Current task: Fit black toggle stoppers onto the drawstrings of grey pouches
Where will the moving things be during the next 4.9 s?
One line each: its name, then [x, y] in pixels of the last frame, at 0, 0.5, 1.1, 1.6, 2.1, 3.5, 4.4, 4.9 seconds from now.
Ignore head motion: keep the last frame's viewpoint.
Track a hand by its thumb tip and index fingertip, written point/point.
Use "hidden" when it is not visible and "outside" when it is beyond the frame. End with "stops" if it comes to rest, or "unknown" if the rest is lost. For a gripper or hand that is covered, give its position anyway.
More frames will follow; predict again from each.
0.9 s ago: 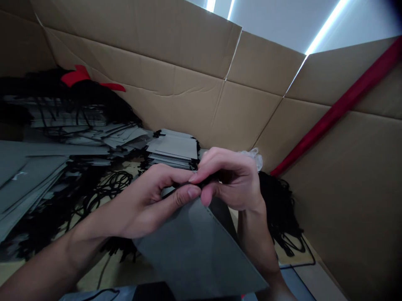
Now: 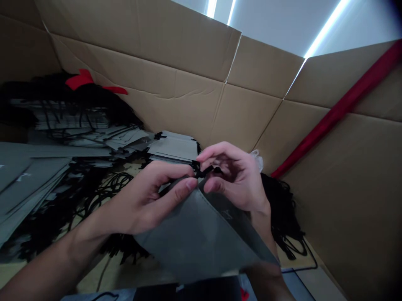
grey drawstring pouch: [192, 234] [185, 203] [188, 193] [205, 164] [202, 161] [209, 154] [170, 120] [153, 104]
grey INTEX pouch: [244, 227] [245, 235] [246, 243] [244, 205] [235, 205] [234, 200] [234, 189] [213, 200]
left hand: [197, 182]/[184, 203] [188, 159]/[172, 180] [187, 153]/[175, 172] [194, 160]/[181, 165] [192, 155]/[181, 161] [177, 152]/[187, 149] [159, 130]/[150, 147] [142, 117]/[136, 127]
right hand: [196, 196]/[200, 161] [197, 196]/[206, 183] [216, 192]/[222, 189] [225, 150]/[233, 143] [220, 155]/[223, 152] [234, 154]/[229, 147] [233, 160]/[225, 156] [196, 180]/[179, 179]

